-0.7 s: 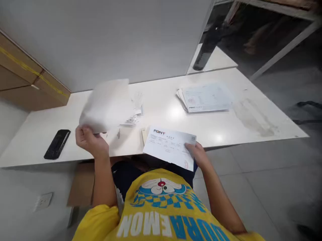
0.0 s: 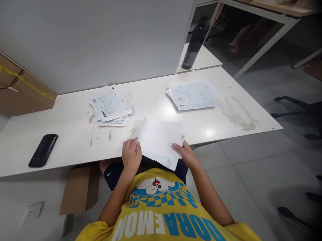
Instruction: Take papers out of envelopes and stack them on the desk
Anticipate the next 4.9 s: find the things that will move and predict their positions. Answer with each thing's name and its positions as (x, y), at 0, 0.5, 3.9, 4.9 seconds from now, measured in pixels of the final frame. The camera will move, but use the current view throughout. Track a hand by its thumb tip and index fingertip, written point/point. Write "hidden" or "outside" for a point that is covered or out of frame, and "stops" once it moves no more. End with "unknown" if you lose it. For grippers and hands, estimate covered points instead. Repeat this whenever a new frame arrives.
white paper set with blank back: (160, 141) (174, 129) (195, 95) (195, 95)
PONY printed table sheets: (108, 105) (108, 105) (140, 128) (161, 116)
left hand: (137, 143)/(138, 139) (150, 127)/(149, 119) (134, 136)/(141, 133) (107, 120)/(110, 121)
right hand: (173, 143)/(171, 138) (188, 130)/(195, 114) (179, 117)/(175, 119) (169, 123)/(171, 121)

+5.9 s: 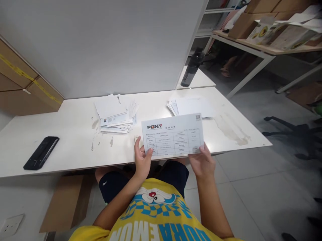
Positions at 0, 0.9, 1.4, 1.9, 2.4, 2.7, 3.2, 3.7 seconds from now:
PONY printed table sheets: (173, 136) (165, 165) (164, 169) (166, 170) (165, 162) stops
left hand: (152, 148)/(140, 137) (145, 168)/(137, 156) (140, 172)/(133, 159) (142, 172)/(137, 159) (142, 166)/(140, 165) (142, 165)/(142, 174) (145, 164)/(143, 171) (142, 158)/(143, 150)
right hand: (198, 147)/(198, 139) (183, 161)/(181, 159) (179, 164)/(176, 162) (182, 164)/(178, 161) (181, 156)/(177, 153) stops

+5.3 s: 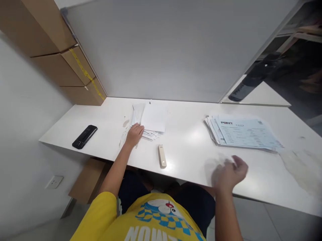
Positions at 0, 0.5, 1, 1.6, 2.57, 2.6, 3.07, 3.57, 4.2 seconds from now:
PONY printed text sheets: (154, 117) (186, 139) (203, 166) (219, 170) (222, 169) (222, 168) (222, 175) (204, 194) (191, 189)
left hand: (143, 129)/(145, 128) (149, 125)/(150, 116) (141, 126)/(145, 123) (223, 207)/(228, 200) (193, 157)/(191, 134) (194, 158)/(190, 133) (192, 158)/(189, 139) (162, 173)/(166, 165) (164, 169)/(170, 160)
right hand: (221, 159)/(224, 149) (186, 156)/(189, 147) (203, 189)/(203, 181) (227, 193)/(223, 190) (237, 185)/(238, 180) (236, 185)/(238, 179) (232, 187)/(236, 183) (227, 203)/(222, 195) (214, 190)/(208, 185)

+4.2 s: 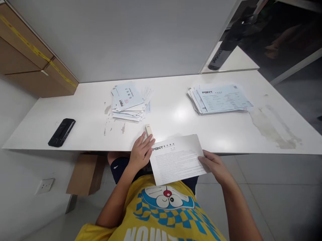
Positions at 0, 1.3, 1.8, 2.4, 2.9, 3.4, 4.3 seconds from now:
PONY printed text sheets: (177, 159) (187, 149) (204, 125) (223, 98) stops
pale blue Testing Report sheets: (129, 96) (129, 96) (129, 96) (179, 150) (214, 147) (184, 142) (200, 144)
left hand: (151, 148)/(156, 138) (154, 149)/(158, 139) (133, 110)/(129, 102) (165, 166)/(170, 166) (129, 114)/(130, 111) (190, 165)/(193, 165) (175, 149)/(178, 148)

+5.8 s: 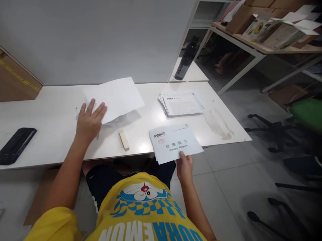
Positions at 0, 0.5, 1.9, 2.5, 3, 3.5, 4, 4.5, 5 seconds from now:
pale blue Testing Report sheets: (175, 143) (175, 135) (156, 154) (154, 152) (180, 106) stops
PONY printed table sheet: hidden hidden hidden hidden hidden (101, 106) (101, 106) (101, 105) (83, 106)
right hand: (180, 149)/(183, 143) (178, 147)/(191, 134) (171, 149)/(170, 147) (173, 140)/(171, 141) (190, 101)/(199, 100) (177, 141)/(182, 131) (172, 150)/(177, 141) (172, 150)/(177, 140) (173, 144)/(176, 136)

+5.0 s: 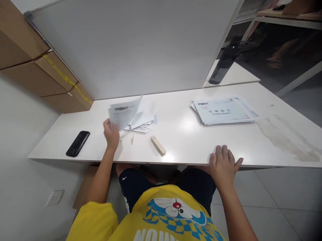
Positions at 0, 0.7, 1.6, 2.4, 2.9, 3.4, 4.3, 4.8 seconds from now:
PONY printed table sheet: (125, 112) (156, 151) (181, 169) (188, 159) (207, 134) (223, 112) stops
PONY printed table sheet: hidden (140, 114) (140, 114) (140, 114) (140, 114) (140, 114) (176, 135) (174, 136)
left hand: (115, 125)/(114, 119) (136, 163)/(132, 152) (142, 153)/(145, 151) (159, 156)/(164, 148) (156, 159)/(156, 147) (138, 158)/(133, 147) (153, 142)/(155, 136) (139, 120)/(140, 120)
right hand: (214, 155)/(218, 146) (182, 149)/(179, 144) (203, 166)/(200, 157) (210, 158)/(204, 147) unknown

